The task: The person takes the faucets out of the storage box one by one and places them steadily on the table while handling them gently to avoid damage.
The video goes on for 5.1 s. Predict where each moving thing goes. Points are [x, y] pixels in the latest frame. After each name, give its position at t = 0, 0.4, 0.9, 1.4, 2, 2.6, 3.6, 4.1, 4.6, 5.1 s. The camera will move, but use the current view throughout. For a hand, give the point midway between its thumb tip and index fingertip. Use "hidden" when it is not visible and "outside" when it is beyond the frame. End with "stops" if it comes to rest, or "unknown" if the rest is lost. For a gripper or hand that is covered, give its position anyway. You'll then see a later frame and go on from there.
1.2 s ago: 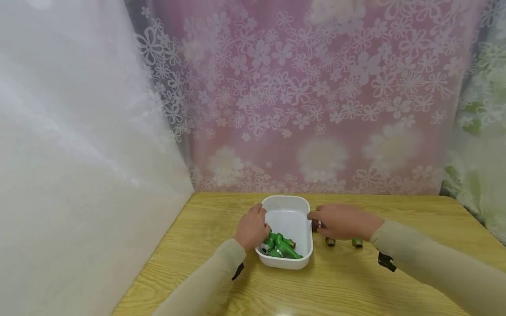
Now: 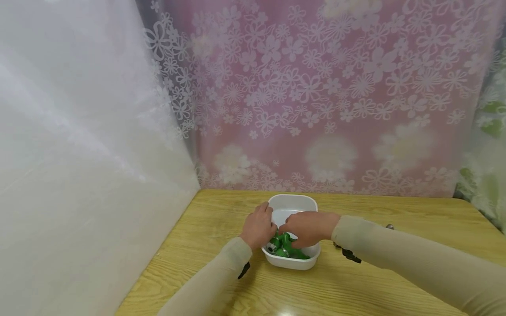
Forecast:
green faucet: [291, 251] [290, 250] [290, 251] [291, 251] [293, 249] [298, 239] [339, 224] [364, 224] [388, 225] [405, 226]
right hand: [290, 242] [290, 251] [291, 254] [293, 253] [294, 247] [297, 238] [336, 222] [362, 224] [384, 225] [402, 226]

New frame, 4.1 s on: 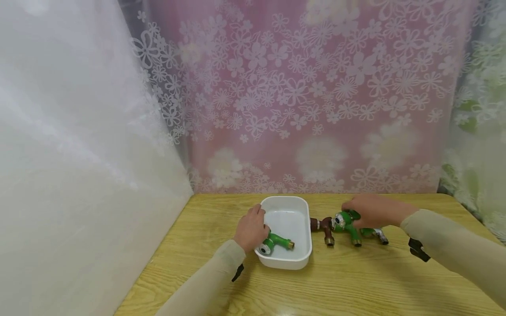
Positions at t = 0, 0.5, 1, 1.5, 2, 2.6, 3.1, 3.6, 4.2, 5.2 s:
green faucet: [352, 221] [375, 221] [391, 222] [401, 225] [405, 229] [400, 227] [399, 226] stops
right hand: [350, 221] [371, 221] [388, 222] [400, 224] [403, 226] [400, 224] [398, 221] [381, 217] [346, 213] [301, 221]

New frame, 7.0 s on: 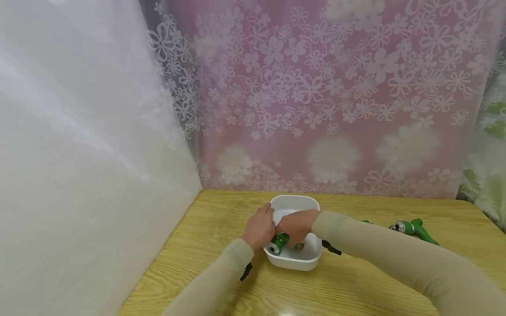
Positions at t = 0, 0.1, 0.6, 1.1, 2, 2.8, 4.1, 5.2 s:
green faucet: [284, 241] [285, 240] [289, 242] [294, 234] [333, 213] [394, 213] [444, 222] [452, 230]
right hand: [289, 243] [289, 244] [290, 244] [294, 237] [332, 216] [385, 212] [440, 218] [444, 225]

